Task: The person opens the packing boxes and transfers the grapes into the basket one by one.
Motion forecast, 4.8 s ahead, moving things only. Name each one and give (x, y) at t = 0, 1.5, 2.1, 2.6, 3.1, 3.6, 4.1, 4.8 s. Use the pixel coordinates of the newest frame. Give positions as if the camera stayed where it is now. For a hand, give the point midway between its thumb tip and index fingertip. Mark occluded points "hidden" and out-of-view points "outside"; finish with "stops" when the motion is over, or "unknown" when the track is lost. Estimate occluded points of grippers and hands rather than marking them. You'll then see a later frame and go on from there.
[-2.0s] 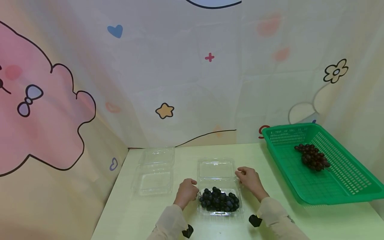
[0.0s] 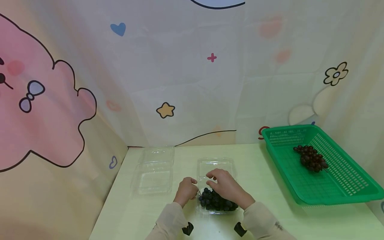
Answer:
right hand: (208, 176) (204, 190) (205, 190) (204, 188) (205, 190) (205, 187) (208, 182) (215, 176)

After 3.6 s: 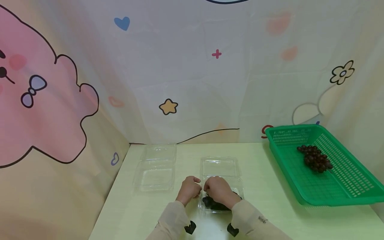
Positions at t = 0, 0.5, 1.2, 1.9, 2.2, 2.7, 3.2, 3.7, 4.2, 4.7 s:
bunch of black grapes: (221, 202) (222, 201) (224, 195) (222, 190) (224, 188) (225, 182) (226, 174) (227, 167) (230, 154) (233, 145)
right hand: (208, 185) (211, 180) (218, 175) (223, 171) (224, 168) (226, 162) (228, 153) (230, 144) (233, 130) (236, 120)

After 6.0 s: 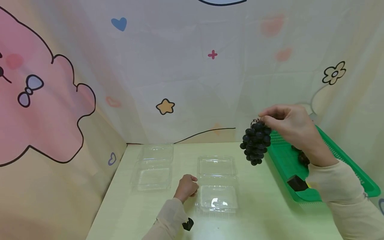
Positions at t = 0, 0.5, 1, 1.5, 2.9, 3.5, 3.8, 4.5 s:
bunch of black grapes: (256, 142) (268, 142) (280, 144) (295, 145) (326, 155) (323, 163) (321, 167) (314, 175)
right hand: (258, 118) (270, 118) (284, 119) (299, 120) (332, 131) (327, 140) (323, 145) (316, 154)

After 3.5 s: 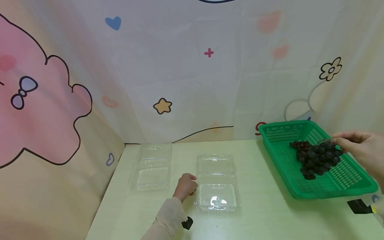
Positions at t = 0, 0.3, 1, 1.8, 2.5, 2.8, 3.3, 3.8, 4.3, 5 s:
bunch of black grapes: (320, 159) (318, 163) (312, 171) (307, 174) (302, 169) (299, 167) (298, 165) (294, 163) (290, 160) (288, 161)
right hand: (325, 136) (320, 141) (314, 150) (309, 153) (304, 149) (301, 148) (298, 146) (293, 144) (288, 143) (285, 142)

